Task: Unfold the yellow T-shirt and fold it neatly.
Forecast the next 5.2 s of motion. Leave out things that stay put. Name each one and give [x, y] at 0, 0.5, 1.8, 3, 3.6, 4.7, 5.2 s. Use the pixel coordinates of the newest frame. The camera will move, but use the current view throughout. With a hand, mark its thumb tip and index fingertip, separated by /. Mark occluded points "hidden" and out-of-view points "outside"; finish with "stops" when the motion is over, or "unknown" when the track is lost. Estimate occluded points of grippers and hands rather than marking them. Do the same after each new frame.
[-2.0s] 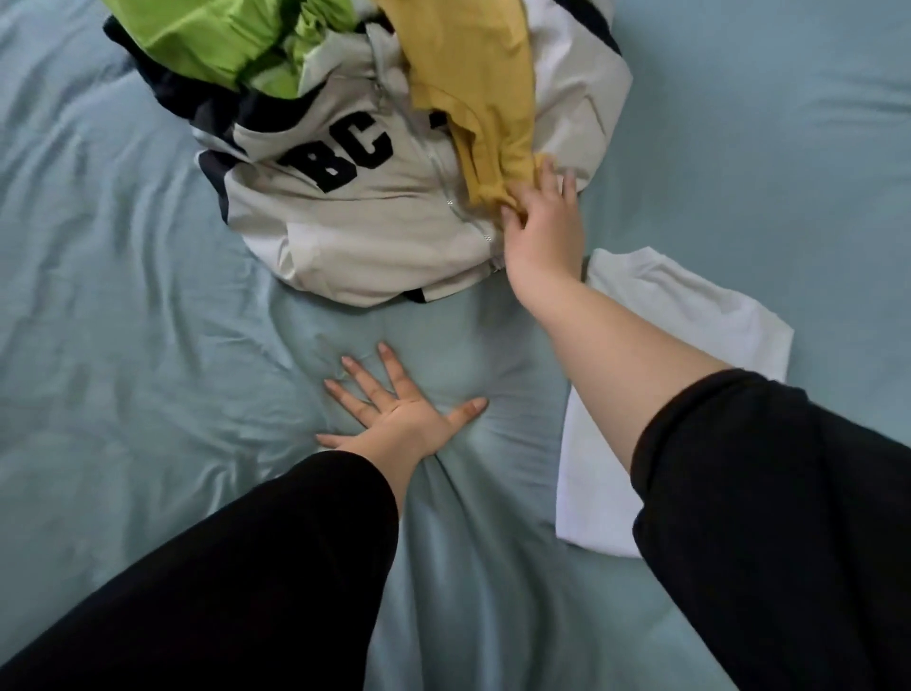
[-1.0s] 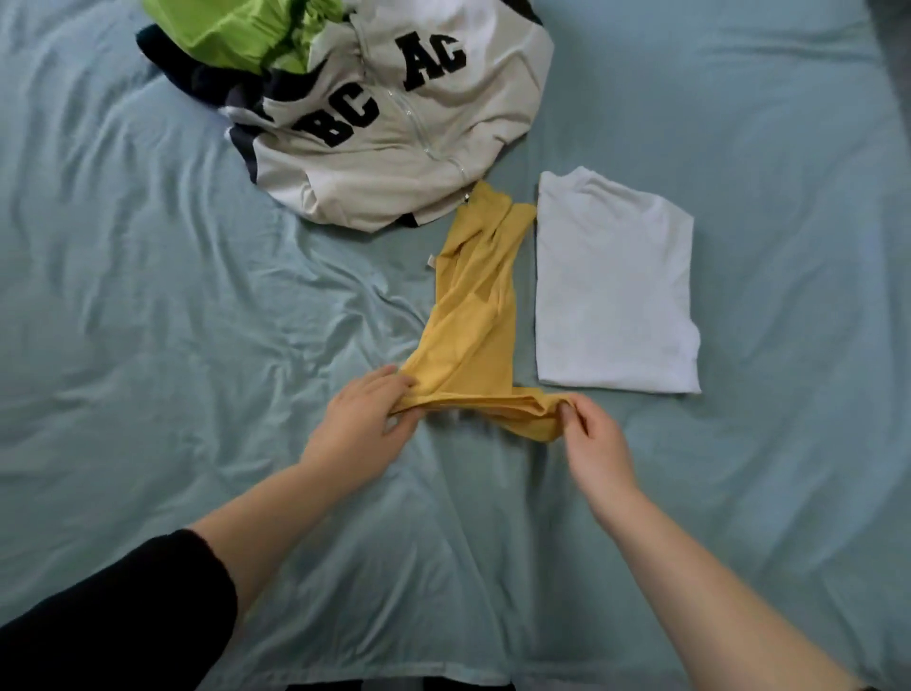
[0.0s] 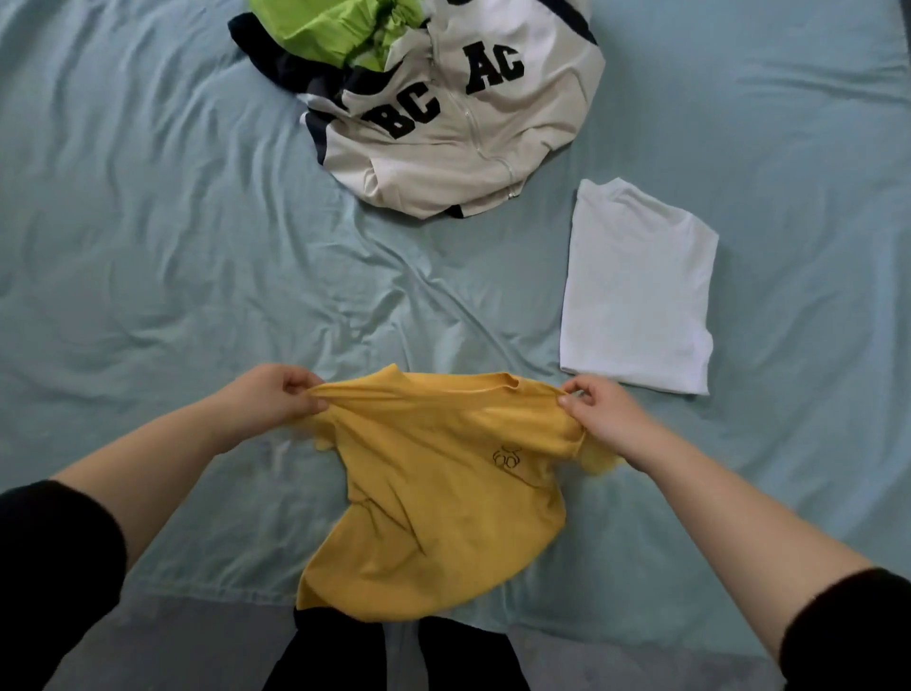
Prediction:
yellow T-shirt: [444, 484] [423, 394] [432, 430] [408, 403] [385, 383] [454, 421] [459, 421]
left hand: [328, 407]/[331, 402] [323, 268]/[326, 262] [301, 545]/[299, 556] [298, 340]/[266, 326] [274, 305]/[265, 308] [504, 390]/[448, 319] [514, 393]/[452, 318]
right hand: [556, 396]/[555, 401] [539, 259]/[532, 260] [564, 561]/[570, 569] [348, 375]/[361, 332] [319, 340]/[337, 296] [549, 321]/[558, 323] [600, 312]/[615, 301]

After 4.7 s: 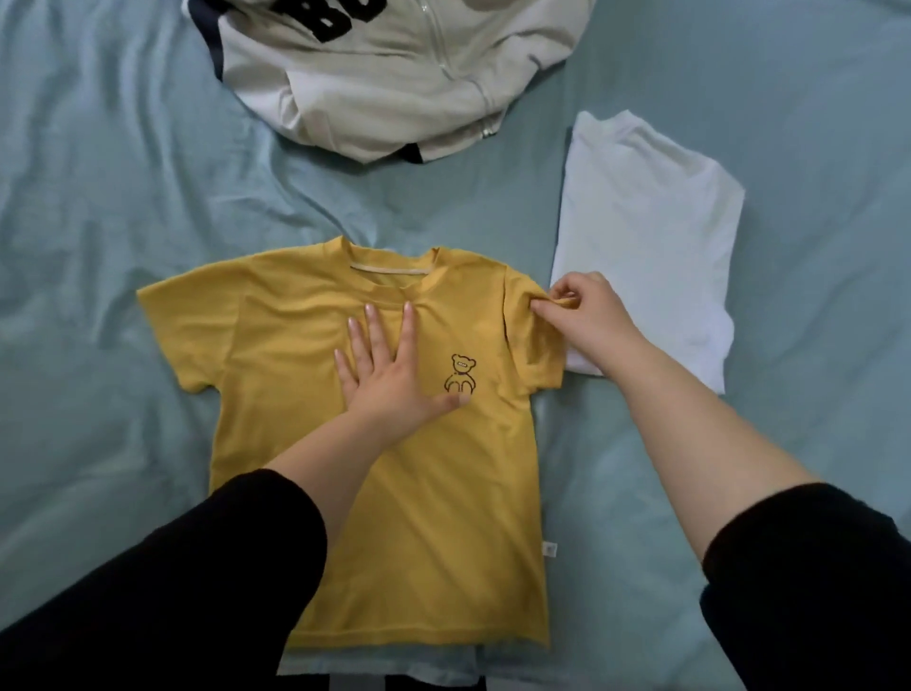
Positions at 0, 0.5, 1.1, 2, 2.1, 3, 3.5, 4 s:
yellow T-shirt: [406, 449] [402, 453] [397, 458] [383, 440] [387, 437] [393, 395] [391, 352] [387, 345]
left hand: [475, 393]/[403, 300] [488, 397]/[408, 299] [403, 420]/[384, 341] [292, 676]/[306, 633] [322, 665]/[330, 631] [282, 409]/[283, 421] [300, 266]/[287, 265] [346, 333]/[336, 271]
right hand: [534, 303]/[545, 306] [599, 291]/[618, 276] [429, 469]/[439, 403] [465, 661]/[461, 620] [466, 656]/[464, 617] [518, 404]/[514, 398] [516, 276]/[512, 279] [428, 332]/[438, 278]

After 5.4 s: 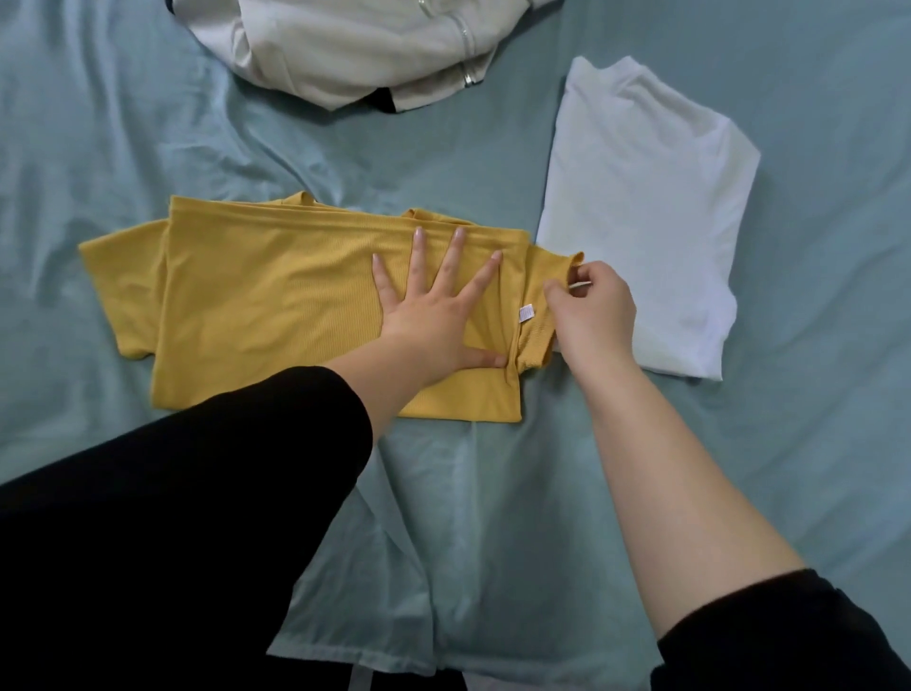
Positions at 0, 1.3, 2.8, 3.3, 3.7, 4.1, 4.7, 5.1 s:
yellow T-shirt: [335, 302] [346, 304] [340, 298] [377, 296] [413, 298] [445, 303] [447, 312] [451, 319]
left hand: [511, 356]/[495, 245] [201, 335]/[145, 272] [203, 325]/[173, 322] [274, 358]/[258, 357] [452, 363]/[431, 362] [535, 365]/[501, 370] [448, 335]/[438, 261] [404, 310]/[346, 287]
right hand: [551, 276]/[560, 280] [242, 336]/[253, 267] [203, 279]/[206, 254] [250, 261]/[258, 265] [456, 256]/[454, 274] [516, 275]/[525, 257] [461, 345]/[471, 288] [538, 353]/[554, 350]

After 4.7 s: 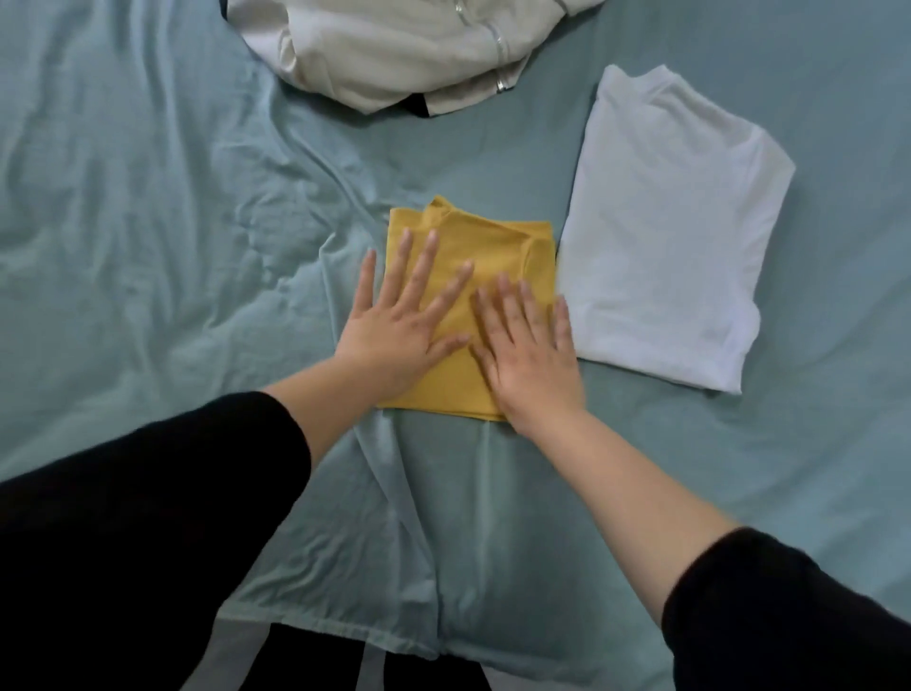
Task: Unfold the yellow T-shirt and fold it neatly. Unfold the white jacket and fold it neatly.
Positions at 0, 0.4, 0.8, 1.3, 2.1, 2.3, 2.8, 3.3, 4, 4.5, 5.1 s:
yellow T-shirt: [467, 311] [471, 318] [463, 324] [631, 299] [657, 242] [665, 235] stops
white jacket with black trim: [399, 48] [399, 48] [399, 48] [399, 48] [399, 48] [399, 48] [399, 48] outside [363, 201] [350, 422] [374, 526]
left hand: [466, 333]/[461, 261] [425, 307]/[372, 282] [409, 273]/[428, 282] [580, 211]/[606, 210] [611, 330]/[604, 241] [589, 318]/[573, 225] [410, 247]/[325, 163] [406, 253]/[330, 169] [320, 381]/[313, 368] outside/[408, 606] [215, 580]/[233, 588]
right hand: [479, 343]/[492, 288] [554, 355]/[571, 353] [498, 328]/[498, 342] [712, 289]/[722, 295] [642, 304]/[664, 254] [615, 284]/[630, 246] [435, 132]/[448, 38] [424, 139]/[416, 121] [354, 409]/[359, 397] [482, 549]/[503, 488] [499, 680]/[525, 595]

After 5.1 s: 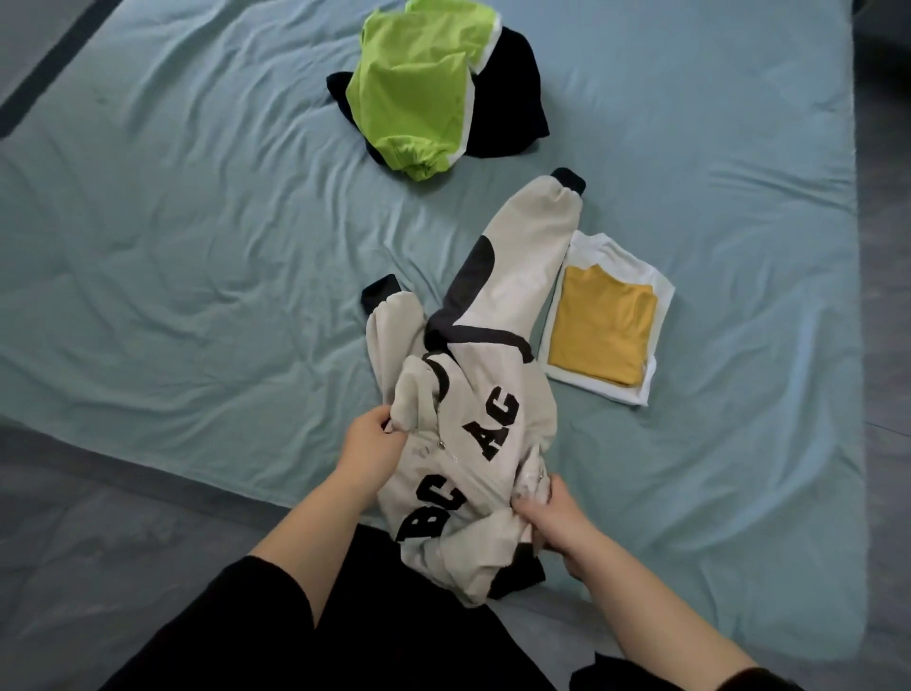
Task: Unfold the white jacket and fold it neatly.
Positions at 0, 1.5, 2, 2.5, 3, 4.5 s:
white jacket with black trim: [470, 413] [56, 383] outside [36, 394] [164, 408] [357, 308]
left hand: [401, 431]/[412, 431] outside/[27, 183] outside/[47, 297] outside/[24, 280] [103, 265]/[73, 286] [376, 305]/[337, 250]
right hand: [516, 501]/[528, 478] [272, 300]/[261, 280] [251, 340]/[263, 336] [327, 302]/[279, 290] [419, 367]/[445, 394] [370, 287]/[369, 295]

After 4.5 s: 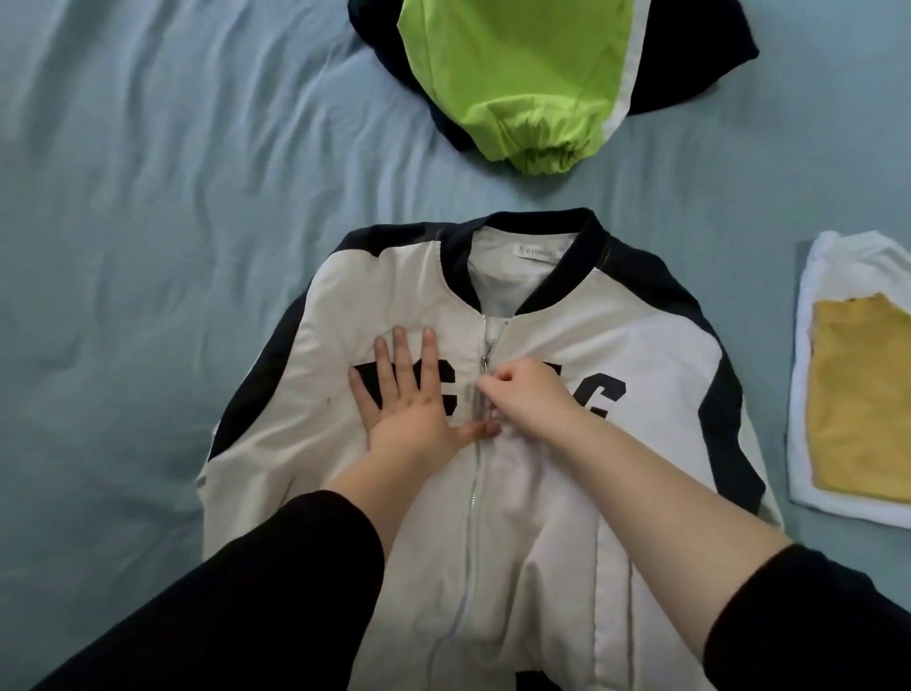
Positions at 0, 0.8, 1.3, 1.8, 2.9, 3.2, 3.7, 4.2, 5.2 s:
white jacket with black trim: [491, 456] [496, 465] [492, 484] [360, 568] [319, 532] [271, 515] [184, 479] [239, 407] [435, 462]
left hand: [504, 419]/[420, 326] [353, 396]/[343, 340] [229, 476]/[233, 487] [75, 508]/[52, 474] outside outside outside [21, 381]/outside [540, 618]/[506, 518]
right hand: [484, 383]/[491, 406] [406, 459]/[421, 410] [361, 496]/[391, 433] [84, 535]/[69, 576] [88, 543]/[97, 556] [112, 433]/[103, 384] [44, 325]/[61, 331] [130, 370]/[129, 307] [627, 610]/[625, 541]

